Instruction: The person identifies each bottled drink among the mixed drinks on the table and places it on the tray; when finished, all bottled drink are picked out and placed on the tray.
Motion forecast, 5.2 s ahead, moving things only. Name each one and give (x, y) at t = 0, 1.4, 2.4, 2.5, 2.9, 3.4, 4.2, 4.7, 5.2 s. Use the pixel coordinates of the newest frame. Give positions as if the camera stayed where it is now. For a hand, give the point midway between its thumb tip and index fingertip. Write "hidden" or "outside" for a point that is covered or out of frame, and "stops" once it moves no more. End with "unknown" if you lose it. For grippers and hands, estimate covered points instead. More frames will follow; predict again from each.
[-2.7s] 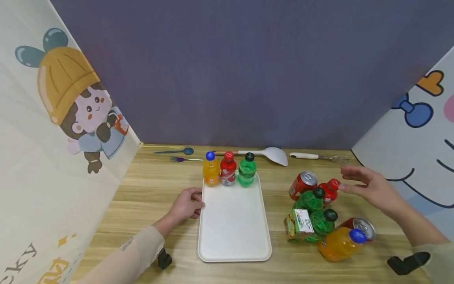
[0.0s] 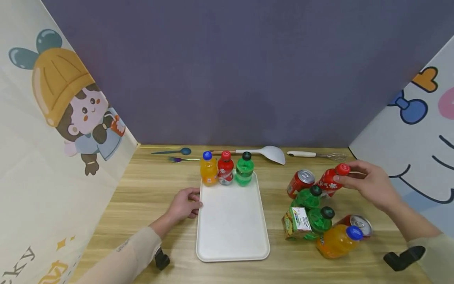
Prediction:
red cola bottle: (333, 180) (271, 162) (216, 185) (213, 186) (210, 186) stops
right hand: (343, 174) (278, 152) (215, 177) (212, 178) (209, 178) (205, 178) (210, 178) (230, 167) (273, 161)

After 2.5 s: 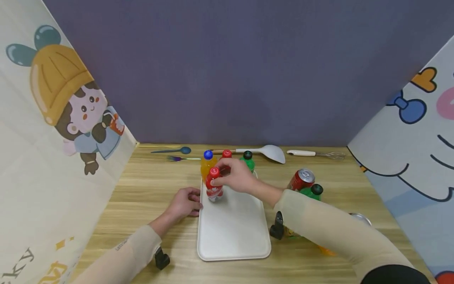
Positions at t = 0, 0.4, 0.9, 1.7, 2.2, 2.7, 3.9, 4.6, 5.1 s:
right hand: (214, 177) (210, 177) (207, 177) (211, 177) (232, 166) (276, 160) (320, 186) (317, 192) (316, 194)

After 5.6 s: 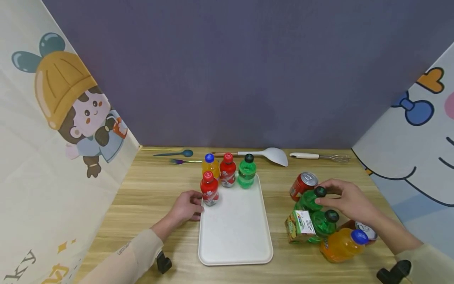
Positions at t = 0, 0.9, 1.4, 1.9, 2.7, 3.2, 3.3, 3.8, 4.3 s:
green soda bottle: (311, 200) (313, 196) (312, 182) (296, 175) (252, 180) (236, 190) (234, 190) (229, 189) (228, 189)
right hand: (320, 197) (324, 187) (324, 174) (305, 163) (256, 171) (238, 180) (236, 181) (229, 180) (228, 180)

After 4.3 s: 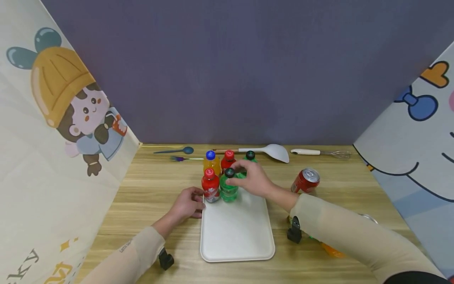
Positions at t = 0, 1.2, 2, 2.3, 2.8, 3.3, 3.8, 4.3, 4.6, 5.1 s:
orange soda bottle: (333, 251) (333, 251) (333, 251) (333, 251) (333, 251) (333, 251) (355, 249) (353, 252) stops
right hand: (230, 177) (256, 172) (325, 185) (336, 197) (362, 217) (370, 231) (362, 236) (360, 240) (358, 243) (355, 248)

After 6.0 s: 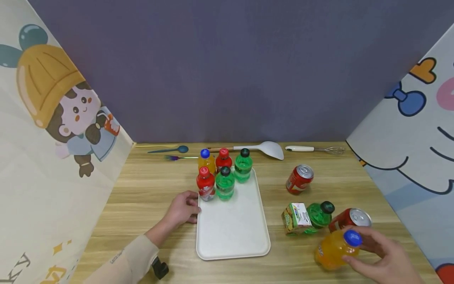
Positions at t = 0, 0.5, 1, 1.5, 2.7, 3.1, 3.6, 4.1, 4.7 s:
orange soda bottle: (338, 248) (349, 228) (332, 194) (299, 171) (252, 176) (246, 180) (247, 182) stops
right hand: (348, 244) (363, 223) (346, 188) (310, 164) (254, 172) (249, 176) (249, 177) (250, 178) (268, 177)

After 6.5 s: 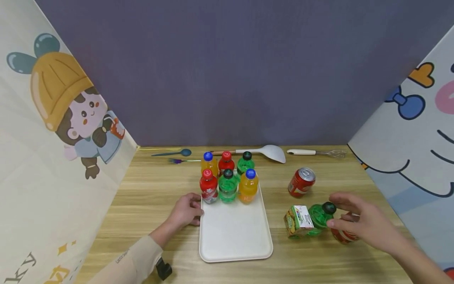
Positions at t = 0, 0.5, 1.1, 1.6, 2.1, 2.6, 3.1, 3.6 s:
green soda bottle: (320, 217) (319, 216) (320, 218) (321, 218) (325, 210) (327, 193) (319, 176) (284, 179)
right hand: (333, 210) (328, 213) (326, 214) (327, 213) (334, 202) (338, 182) (329, 166) (289, 169)

